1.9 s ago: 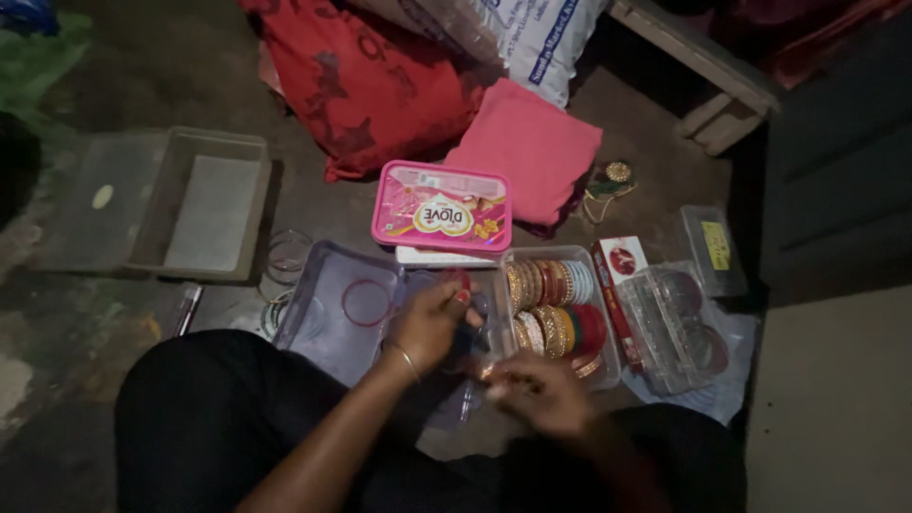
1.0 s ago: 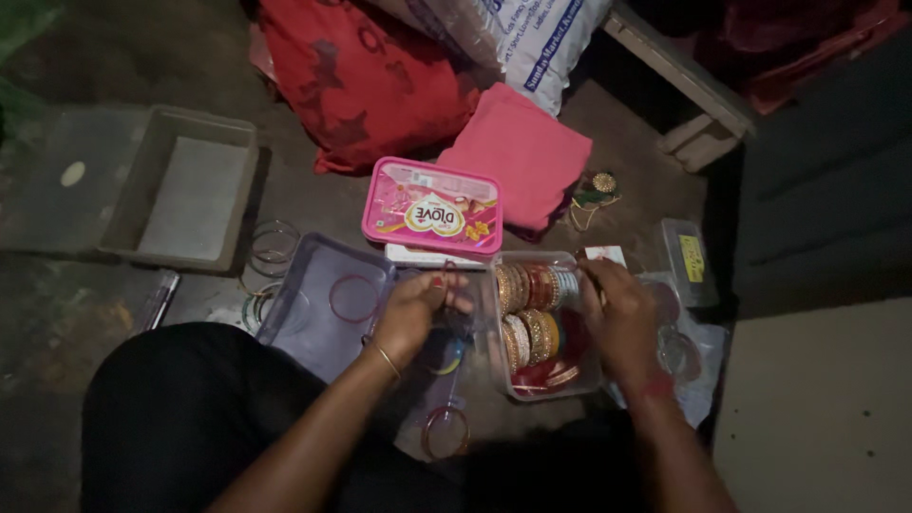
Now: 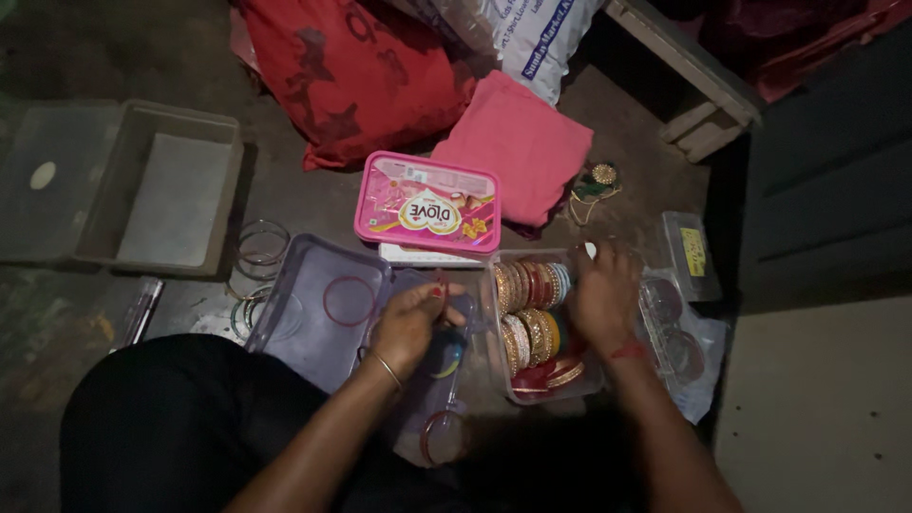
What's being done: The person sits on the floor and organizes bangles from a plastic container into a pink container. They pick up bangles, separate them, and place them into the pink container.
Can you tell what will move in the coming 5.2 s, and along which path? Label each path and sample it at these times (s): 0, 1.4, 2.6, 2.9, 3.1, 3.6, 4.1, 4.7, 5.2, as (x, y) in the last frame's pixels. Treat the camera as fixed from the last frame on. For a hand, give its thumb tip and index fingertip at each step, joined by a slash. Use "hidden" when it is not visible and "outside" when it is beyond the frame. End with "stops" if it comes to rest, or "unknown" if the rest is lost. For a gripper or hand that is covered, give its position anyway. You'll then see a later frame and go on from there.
thin red bangle: (440, 286) (437, 285) (438, 288) (437, 291) (439, 289) (437, 290) (448, 297) (455, 303) (455, 303)
left hand: (440, 293)/(461, 292) (437, 291)/(452, 281) (439, 293)/(455, 286) (438, 295)/(455, 286) (438, 295)/(454, 286) (440, 291)/(454, 286) (450, 302)/(462, 297) stops
right hand: (578, 284)/(575, 249) (550, 268)/(553, 246) (543, 269)/(539, 246) (550, 274)/(549, 257) (559, 275)/(561, 261) (598, 284)/(596, 276) (603, 404)/(591, 371) (602, 413)/(599, 375) (607, 426)/(600, 387)

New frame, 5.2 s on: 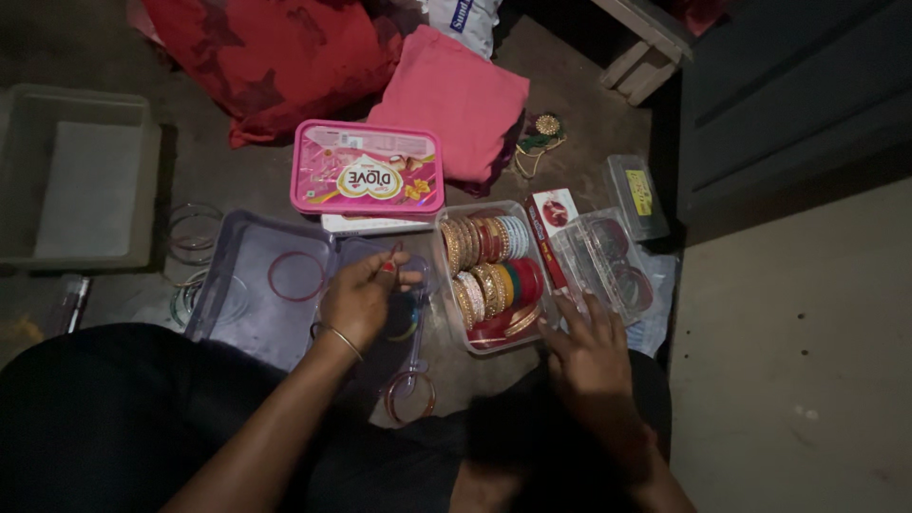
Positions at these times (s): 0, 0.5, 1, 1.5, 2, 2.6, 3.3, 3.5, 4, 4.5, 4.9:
thin red bangle: (295, 276) (295, 276) (295, 276) (295, 276) (295, 276) (295, 276) (295, 276) (295, 276) (379, 293) (457, 309) (517, 321)
thin red bangle: (393, 259) (391, 263) (427, 301) (511, 333) (517, 317) hidden hidden hidden hidden hidden hidden
left hand: (391, 263)/(406, 259) (393, 265)/(407, 261) (434, 301)/(441, 290) (464, 331)/(471, 324) (436, 303)/(444, 300) (437, 305)/(446, 304) (427, 301)/(436, 299) (429, 302)/(437, 299) (258, 247)/(244, 245) (307, 298)/(302, 294) (439, 327)/(436, 318)
right hand: (553, 358)/(544, 322) (551, 350)/(546, 316) (552, 347)/(544, 319) (548, 334)/(538, 322) (550, 341)/(528, 317) (537, 350)/(533, 321) (534, 357)/(543, 311) (531, 357)/(537, 310) (517, 341)/(527, 302) (571, 325)/(584, 307) (534, 335)/(539, 315)

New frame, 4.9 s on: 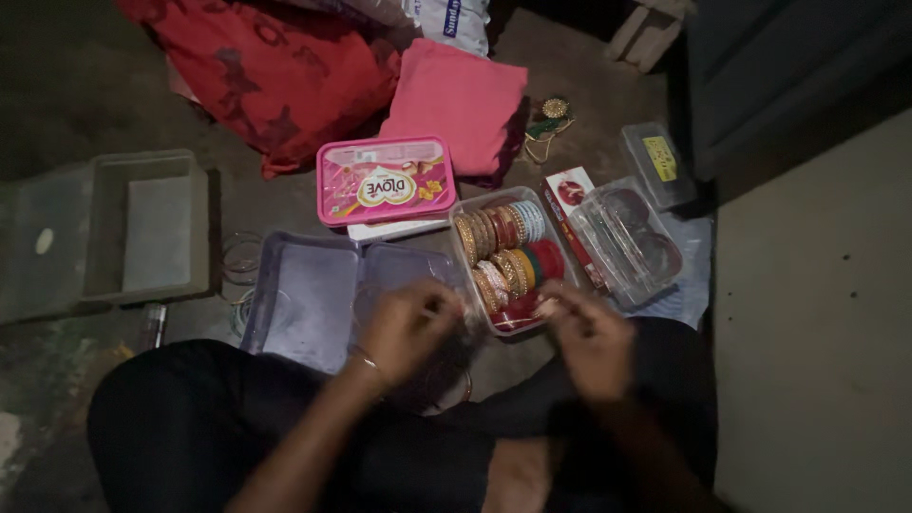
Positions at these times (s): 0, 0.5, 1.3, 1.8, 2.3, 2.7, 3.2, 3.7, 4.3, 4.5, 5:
thin red bangle: (549, 302) (596, 282) (575, 287) (587, 248) (566, 263) (555, 257) (550, 256) (549, 254) hidden hidden hidden
left hand: (456, 307)/(453, 300) (472, 304)/(471, 295) (469, 305)/(471, 295) (485, 315)/(486, 305) (484, 317)/(486, 308) (482, 317)/(486, 306) (482, 316)/(485, 307) (480, 313)/(484, 306) (479, 313)/(482, 304) stops
right hand: (553, 307)/(557, 287) (617, 291)/(599, 267) (586, 318)/(570, 292) (607, 273)/(606, 264) (568, 280)/(577, 278) (564, 273)/(566, 254) (569, 263)/(564, 245) (560, 267)/(560, 250) (562, 277)/(547, 239) (562, 276)/(543, 238) (559, 297)/(548, 247)

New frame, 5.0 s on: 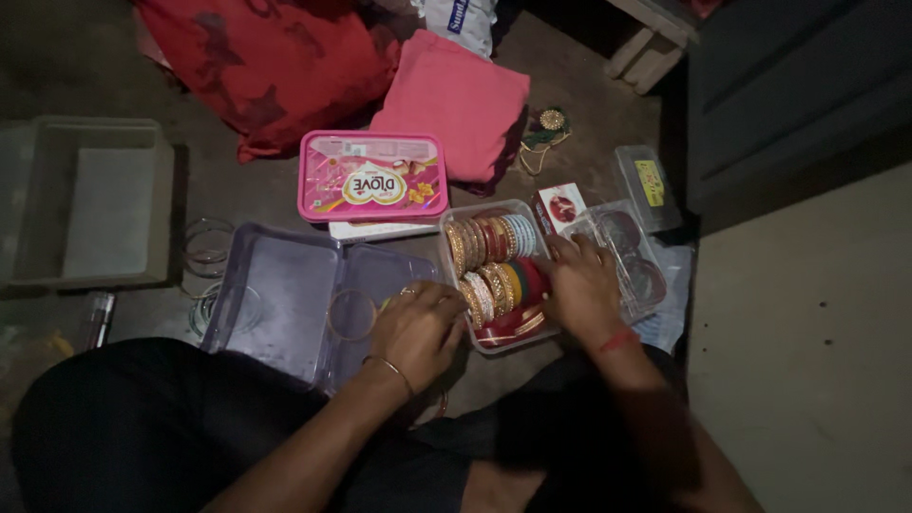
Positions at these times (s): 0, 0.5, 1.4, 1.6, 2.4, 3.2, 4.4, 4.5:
red and gold bangles: hidden hidden hidden hidden (423, 397) (561, 286) (461, 220) (459, 221)
thin orange-gold bangle: (352, 315) (352, 315) (352, 315) (352, 315) hidden (415, 265) (422, 240) (423, 239)
yellow and blue bangle: (396, 309) (396, 309) (396, 309) (396, 309) (396, 309) (404, 263) (398, 232) (398, 232)
left hand: (460, 324)/(461, 311) (461, 327)/(462, 305) (471, 351)/(470, 310) (467, 358)/(469, 308) (384, 306)/(383, 292) (400, 314)/(408, 287) (411, 262)/(407, 251) (411, 262)/(407, 251)
right hand: (539, 310)/(532, 260) (550, 295)/(540, 262) (547, 287)/(551, 255) (546, 286)/(538, 252) (430, 393)/(421, 375) (555, 285)/(557, 270) (443, 235)/(487, 195) (441, 238)/(489, 196)

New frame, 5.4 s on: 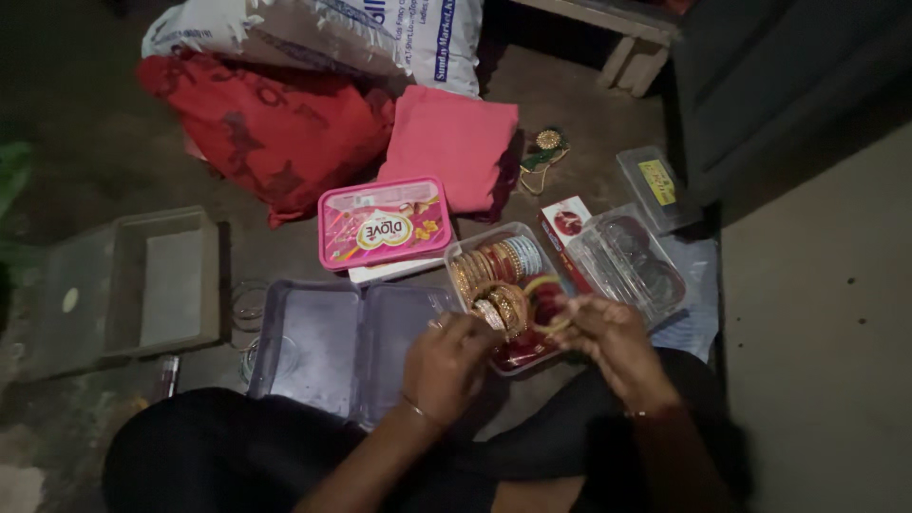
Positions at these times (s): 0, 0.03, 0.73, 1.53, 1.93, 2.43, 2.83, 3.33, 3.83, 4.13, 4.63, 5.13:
thin orange-gold bangle: (502, 309) (493, 313) (478, 280) hidden hidden hidden hidden hidden hidden hidden hidden hidden
yellow and blue bangle: (549, 304) (555, 297) (577, 281) (503, 317) (510, 269) (515, 263) (509, 259) (458, 280) (467, 311) (414, 298) (241, 313) (289, 306)
dark red-brown bangles: hidden hidden hidden hidden hidden hidden hidden (547, 294) (548, 281) (569, 290) (410, 349) (301, 305)
left hand: (484, 359)/(501, 336) (482, 349)/(497, 328) (468, 319)/(478, 295) (485, 317)/(473, 307) (488, 260)/(475, 260) (504, 267)/(494, 238) (497, 255)/(487, 242) (434, 270)/(429, 260) (444, 306)/(448, 297) (404, 295)/(406, 283) (254, 310)/(261, 305) (304, 303)/(277, 280)
right hand: (572, 308)/(559, 308) (579, 300)/(567, 302) (599, 288)/(597, 274) (536, 311)/(534, 294) (534, 338)/(538, 327) (544, 319)/(552, 305) (536, 345)/(544, 327) (548, 320)/(549, 308) (560, 298)/(559, 288) (593, 282)/(585, 285) (416, 375)/(417, 357) (351, 358)/(344, 332)

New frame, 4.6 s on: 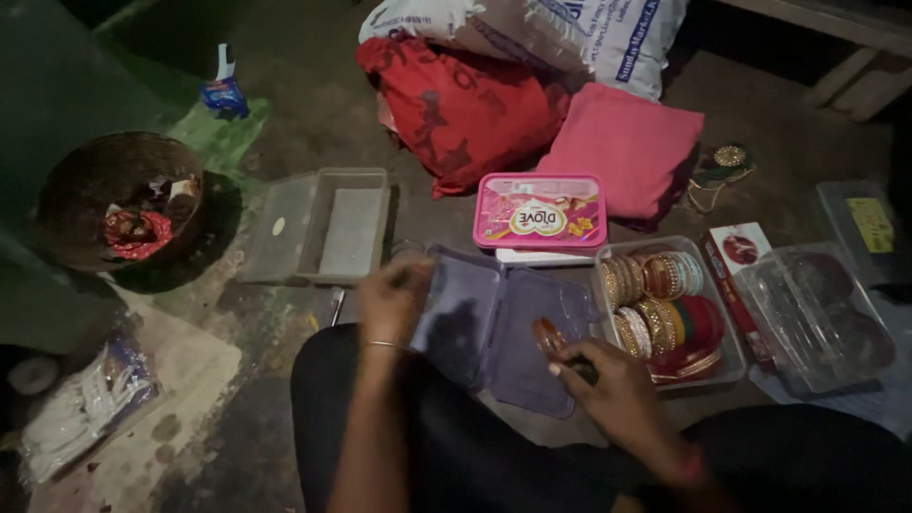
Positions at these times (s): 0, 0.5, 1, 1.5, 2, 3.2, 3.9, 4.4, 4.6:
pink D'Love container lid: (540, 212) (540, 212) (540, 212) (533, 224) (682, 305) (669, 317) (671, 322) (665, 311) (669, 312)
yellow and blue bangle: (410, 266) (450, 271) (426, 279) (405, 286) (385, 293) stops
dark red-brown bangles: (550, 342) (460, 273) (435, 281) (412, 289) (392, 296) stops
left hand: (424, 267)/(429, 264) (467, 272)/(447, 246) (404, 278)/(391, 271) (419, 265)/(404, 250) (651, 326)/(621, 273) (636, 350)/(625, 295) (628, 357)/(618, 292) (627, 344)/(592, 277) (624, 341)/(595, 275)
right hand: (555, 368)/(559, 351) (503, 333)/(502, 307) (495, 332)/(496, 311) (584, 223)/(618, 198) (688, 373)/(700, 353) (738, 358)/(748, 354) (740, 371)/(744, 349) (740, 355)/(747, 332) (737, 356)/(742, 354)

